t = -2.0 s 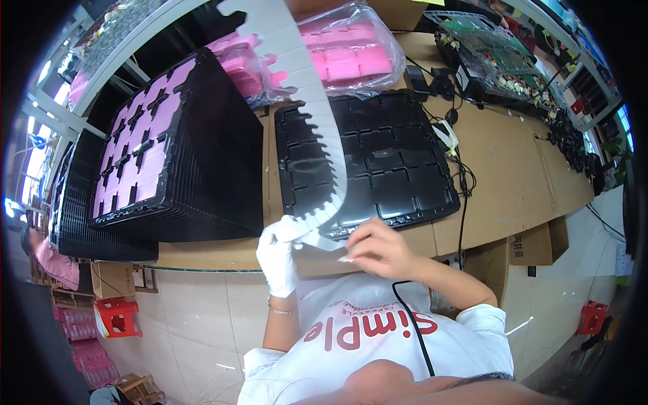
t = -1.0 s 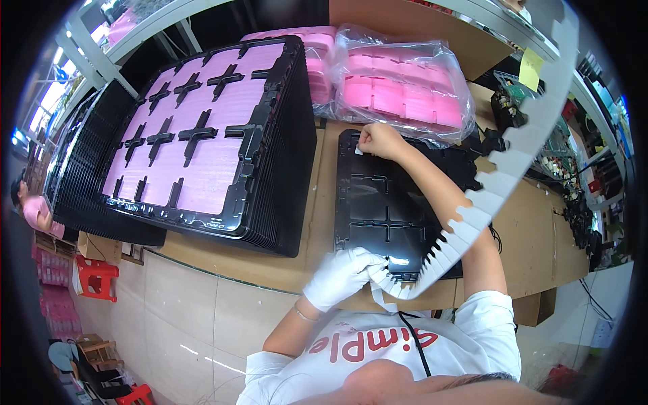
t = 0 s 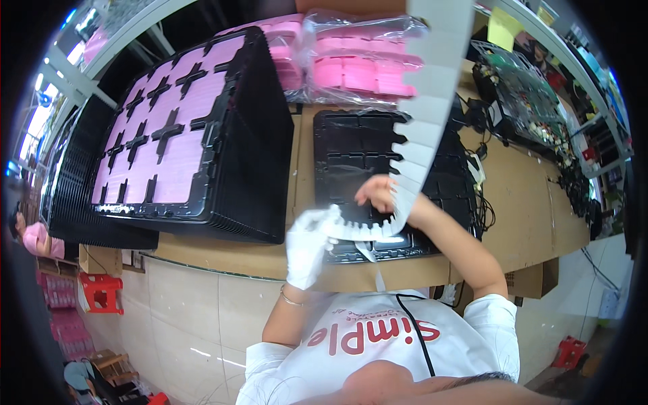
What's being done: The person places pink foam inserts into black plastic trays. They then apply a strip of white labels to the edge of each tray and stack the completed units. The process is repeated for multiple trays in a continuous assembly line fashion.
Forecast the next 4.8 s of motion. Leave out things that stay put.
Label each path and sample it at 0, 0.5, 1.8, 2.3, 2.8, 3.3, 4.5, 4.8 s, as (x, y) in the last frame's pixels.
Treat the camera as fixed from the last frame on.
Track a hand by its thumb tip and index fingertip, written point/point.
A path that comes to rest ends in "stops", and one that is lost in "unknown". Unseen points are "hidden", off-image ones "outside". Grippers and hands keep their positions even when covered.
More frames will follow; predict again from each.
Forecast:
long white label strip: (420, 147) (347, 151) (403, 159) (401, 158) (406, 167) (418, 171) (318, 165) (325, 158)
small white label: hidden hidden hidden hidden hidden hidden (417, 276) (456, 231)
left hand: (333, 214)/(332, 212) (344, 233)/(340, 231) (338, 266)/(334, 262) (337, 266)/(335, 260) (337, 266)/(336, 260) (357, 247)/(354, 248) (408, 257)/(403, 257) (399, 234)/(395, 231)
right hand: (367, 191)/(360, 195) (362, 250)/(364, 241) (344, 230)/(347, 220) (346, 230)/(349, 223) (350, 238)/(348, 234) (408, 221)/(402, 225) (426, 287)/(428, 283) (460, 230)/(462, 227)

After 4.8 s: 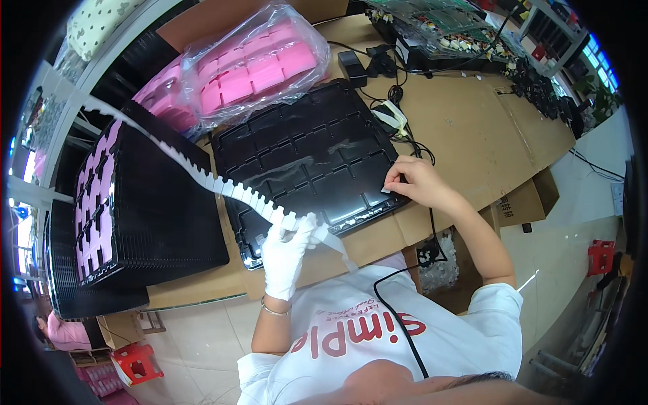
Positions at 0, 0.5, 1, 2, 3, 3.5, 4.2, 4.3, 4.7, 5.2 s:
long white label strip: (208, 181) (209, 172) (211, 175) (201, 171) (185, 166) (177, 172) (127, 141) stops
pink foam insert: hidden hidden hidden hidden hidden hidden hidden hidden (253, 69) (240, 66)
small white label: hidden hidden hidden (339, 169) (337, 102) (440, 118) hidden hidden hidden hidden
left hand: (309, 219)/(307, 217) (315, 221)/(312, 221) (317, 224)/(311, 220) (306, 205)/(304, 200) (312, 212)/(306, 208) (310, 254)/(303, 253) (214, 258)/(229, 269) (199, 226)/(224, 238) (236, 140)/(247, 152) (229, 95)/(252, 94)
right hand: (389, 187)/(391, 183) (387, 181)/(393, 178) (389, 187)/(395, 185) (347, 166)/(349, 162) (338, 99)/(342, 96) (452, 114)/(449, 115) (499, 143)/(501, 139) (407, 91)/(407, 83) (273, 86)/(271, 79) (254, 36)/(257, 33)

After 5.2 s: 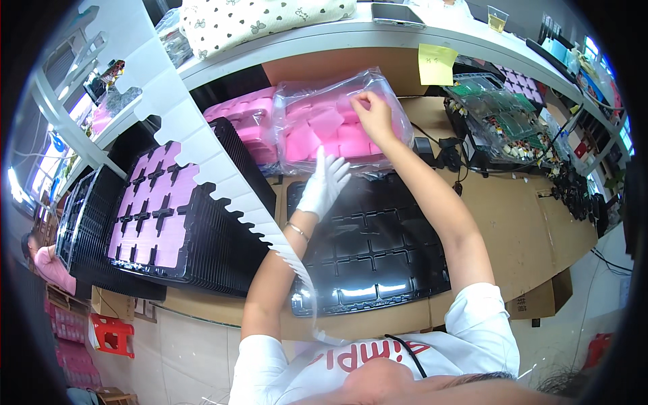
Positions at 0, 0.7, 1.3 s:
pink foam insert: (332, 127) (344, 158) (363, 215)
left hand: (318, 153)/(334, 155) (291, 160)/(309, 161) (304, 248)/(297, 263)
right hand: (352, 102)/(354, 100) (400, 152)/(390, 162) (423, 226)/(423, 215)

